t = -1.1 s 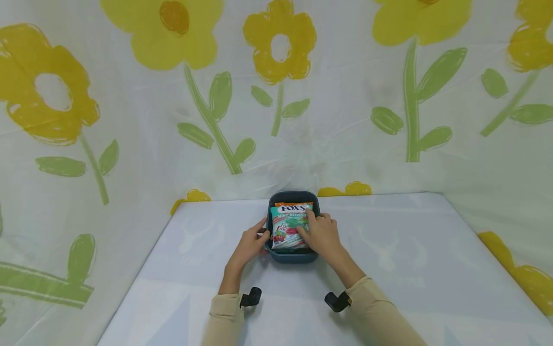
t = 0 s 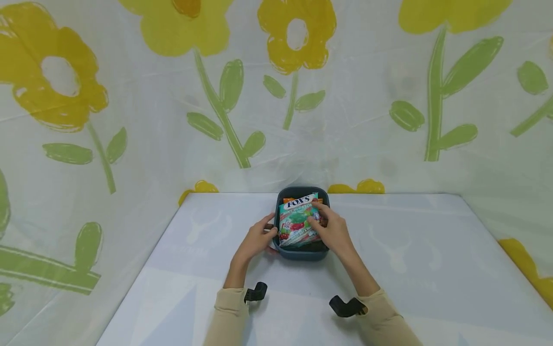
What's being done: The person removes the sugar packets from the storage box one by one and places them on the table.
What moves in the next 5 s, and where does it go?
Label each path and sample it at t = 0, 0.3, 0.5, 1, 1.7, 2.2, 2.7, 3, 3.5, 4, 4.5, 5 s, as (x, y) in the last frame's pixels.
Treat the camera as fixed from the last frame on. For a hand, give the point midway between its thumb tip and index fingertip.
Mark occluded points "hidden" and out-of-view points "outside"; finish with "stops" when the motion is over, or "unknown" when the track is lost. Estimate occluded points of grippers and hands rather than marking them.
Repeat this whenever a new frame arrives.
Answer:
teal Fox's mint candy packet: (298, 221) (298, 222) (298, 222) (300, 218) (325, 204) (343, 202) (352, 204) (355, 210) (347, 214) (347, 215) (345, 218) (347, 220)
right hand: (309, 211) (305, 214) (307, 214) (309, 208) (339, 197) (359, 197) (368, 199) (368, 202) (357, 205) (354, 207) (354, 210) (361, 212)

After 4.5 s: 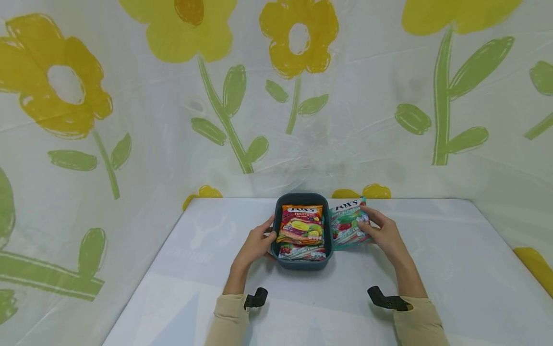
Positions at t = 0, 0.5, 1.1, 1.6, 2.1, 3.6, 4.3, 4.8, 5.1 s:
right hand: (359, 215) (367, 217) (374, 219) (371, 225) (371, 226) (362, 231) (345, 225) (334, 224) (328, 223)

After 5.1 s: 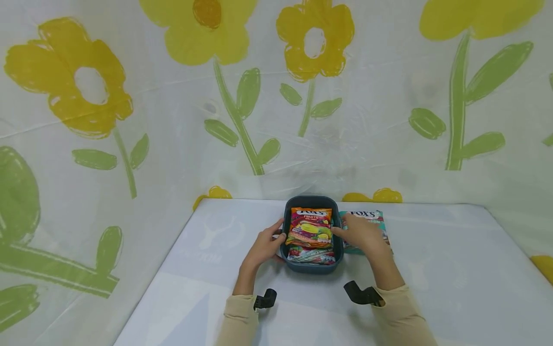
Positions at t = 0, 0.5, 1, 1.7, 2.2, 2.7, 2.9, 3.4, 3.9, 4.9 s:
right hand: (338, 226) (323, 219) (313, 220) (309, 229) (310, 230) (310, 227) (310, 227) (310, 221) (311, 216) (313, 211)

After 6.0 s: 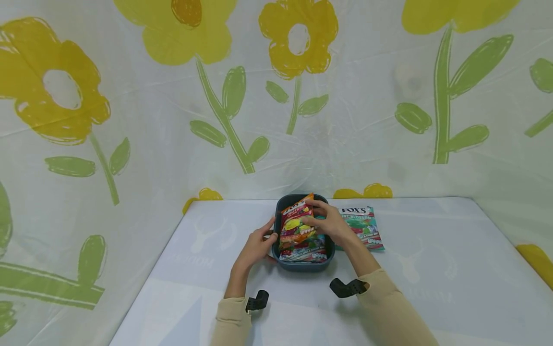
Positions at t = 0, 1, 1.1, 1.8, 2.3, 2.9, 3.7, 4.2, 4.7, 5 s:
orange Fox's fruits candy packet: (298, 223) (306, 218) (307, 218) (317, 216) (326, 218) (339, 219) (360, 212) (383, 210) (395, 212) (400, 217)
right hand: (303, 210) (315, 207) (316, 207) (328, 206) (338, 207) (354, 208) (378, 204) (401, 204) (416, 205) (421, 207)

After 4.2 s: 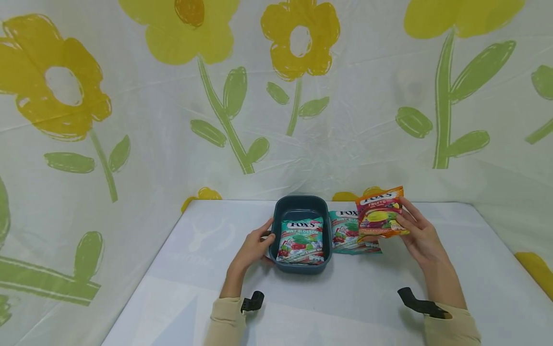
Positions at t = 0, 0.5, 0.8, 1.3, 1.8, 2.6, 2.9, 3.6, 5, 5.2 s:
orange Fox's fruits candy packet: (382, 213) (394, 216) (399, 221) (403, 223) (399, 224) (396, 228) (397, 228) (399, 232) stops
right hand: (400, 208) (415, 210) (420, 212) (423, 214) (418, 216) (415, 217) (414, 216) (411, 221) (410, 231) (410, 232)

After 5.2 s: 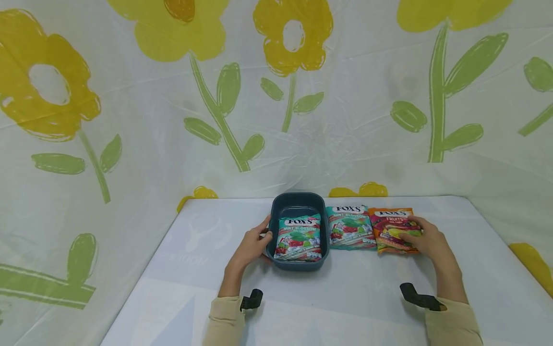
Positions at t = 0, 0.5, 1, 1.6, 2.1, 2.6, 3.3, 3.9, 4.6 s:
right hand: (406, 226) (405, 228) (403, 228) (393, 229) (384, 233) (369, 231) (355, 230) (336, 229) (314, 228)

